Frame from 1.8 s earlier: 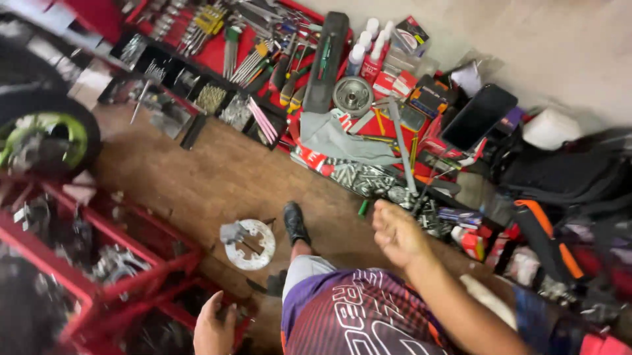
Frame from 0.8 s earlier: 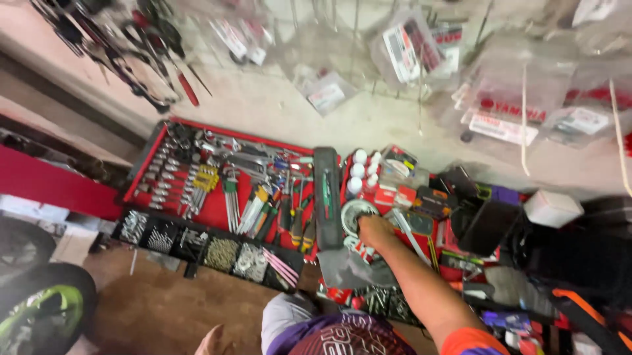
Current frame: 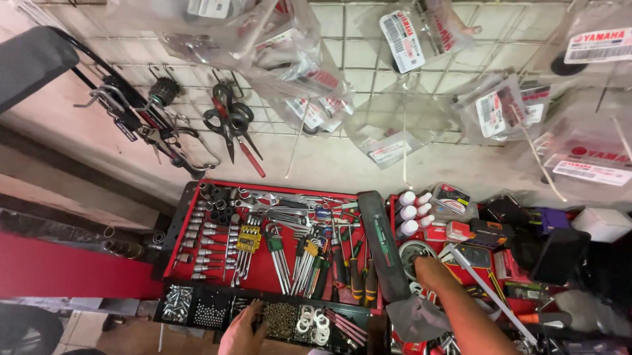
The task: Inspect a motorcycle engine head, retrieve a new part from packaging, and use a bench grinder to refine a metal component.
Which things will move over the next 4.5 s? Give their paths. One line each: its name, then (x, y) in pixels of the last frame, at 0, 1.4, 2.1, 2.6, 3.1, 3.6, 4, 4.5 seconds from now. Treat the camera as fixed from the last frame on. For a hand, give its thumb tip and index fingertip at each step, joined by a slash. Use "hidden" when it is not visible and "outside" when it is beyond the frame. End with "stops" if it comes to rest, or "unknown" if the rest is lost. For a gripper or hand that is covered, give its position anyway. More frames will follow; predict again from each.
left hand: (267, 325)/(261, 301) (262, 71)/(269, 66) (263, 84)/(268, 84) (245, 68)/(251, 53) (254, 31)/(255, 19) (252, 25)/(252, 12) stops
right hand: (427, 274)/(421, 272) (303, 89)/(304, 64) (295, 41)/(306, 44) (300, 28)/(305, 26) (308, 24)/(311, 34) (316, 32)/(310, 15) (327, 25)/(322, 33) (323, 23)/(318, 32)

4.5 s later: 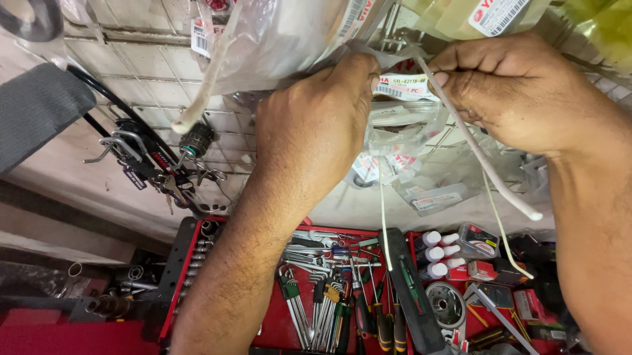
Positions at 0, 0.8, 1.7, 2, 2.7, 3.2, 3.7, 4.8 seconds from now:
left hand: (369, 83)/(368, 70) (374, 109)/(370, 87) (369, 166)/(386, 148) (372, 168)/(385, 151) (366, 152)/(383, 132) (378, 111)/(375, 105) (360, 91)/(360, 77) (376, 116)/(379, 100)
right hand: (436, 79)/(423, 87) (419, 93)/(413, 86) (413, 111)/(409, 102) (412, 126)/(408, 118) (415, 78)/(410, 84) (408, 86)/(404, 96) (413, 110)/(411, 77) (409, 141)/(422, 148)

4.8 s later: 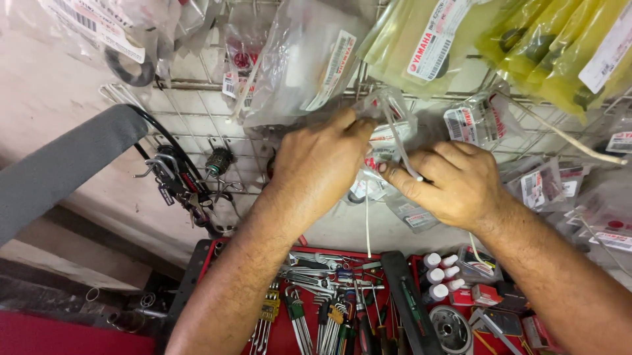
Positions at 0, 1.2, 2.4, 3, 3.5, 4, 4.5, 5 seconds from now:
small clear Yamaha parts bag with yellow card: hidden hidden (388, 155) (401, 147) (409, 189) (430, 221) (431, 258) outside
left hand: (361, 143)/(363, 130) (369, 163)/(366, 174) (379, 183)/(367, 155) (349, 165)/(356, 134) (371, 218)/(352, 190) (383, 229)/(385, 224) (392, 264)/(393, 257) (407, 341)/(412, 346)
right hand: (389, 163)/(400, 168) (406, 157)/(406, 135) (416, 168)/(433, 166) (438, 125)/(444, 120) (449, 178)/(434, 168) (470, 218)/(442, 211) (465, 261)/(453, 240) (488, 330)/(494, 327)

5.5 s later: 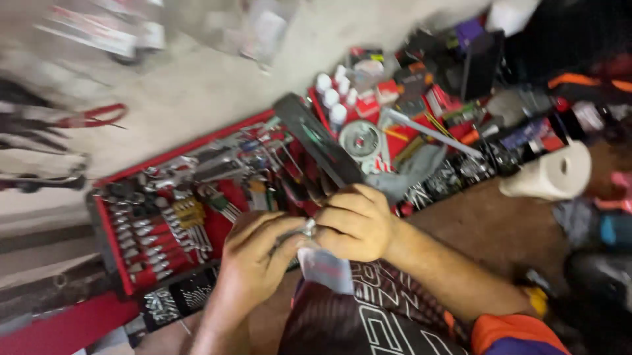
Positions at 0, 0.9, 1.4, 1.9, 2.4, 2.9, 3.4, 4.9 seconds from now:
small clear Yamaha parts bag with yellow card: (322, 260) (414, 221) (419, 218) (415, 214) (413, 213) (409, 208) (425, 211) hidden
left hand: (301, 237)/(301, 225) (398, 217)/(395, 217) (407, 211)/(407, 213) (406, 209)/(408, 207) (410, 215)/(409, 207) (410, 213)/(408, 213) (420, 212)/(422, 209) (420, 228)/(409, 216)
right hand: (315, 234)/(318, 235) (406, 211)/(400, 206) (416, 206)/(414, 206) (409, 204)/(412, 205) (413, 202)/(414, 201) (414, 207)/(416, 207) (426, 205)/(424, 207) unknown

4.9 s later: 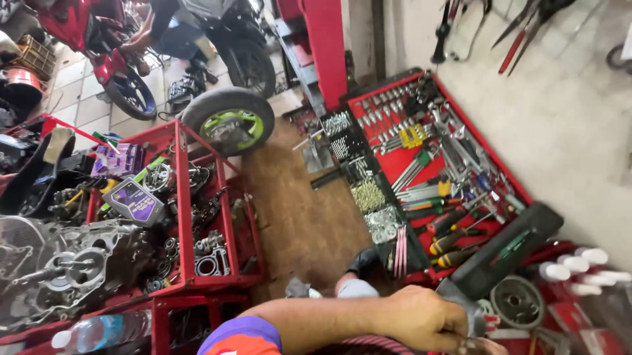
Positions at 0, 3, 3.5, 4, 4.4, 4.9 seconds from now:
left hand: (456, 344)/(462, 336) outside (488, 347)/(489, 348) outside outside outside

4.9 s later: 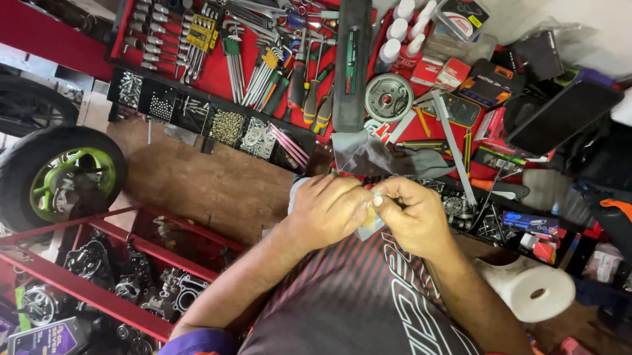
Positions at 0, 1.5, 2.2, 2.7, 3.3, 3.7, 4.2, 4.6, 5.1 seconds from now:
small clear Yamaha parts bag with yellow card: (369, 219) (357, 205) (404, 175) (424, 157) stops
tiny new metal part: hidden hidden (374, 169) (356, 148) (359, 140) (360, 132) (346, 129) (310, 113) (293, 106)
tiny dark metal part: hidden hidden hidden hidden (392, 122) (388, 126) (346, 130) (322, 124) (310, 116)
left hand: (367, 204)/(368, 193) (357, 189)/(360, 181) (372, 169)/(374, 162) (353, 151)/(355, 143) (358, 143)/(359, 137) (358, 134)/(360, 130) (342, 132)/(346, 123) (308, 116)/(314, 106) (288, 108)/(293, 98)
right hand: (375, 197)/(372, 196) (361, 187)/(364, 188) (414, 160)/(417, 159) (392, 121)/(389, 121) (392, 123)/(393, 123) (390, 127)/(389, 127) (346, 128)/(350, 125) (325, 120)/(329, 119) (312, 124)/(309, 112)

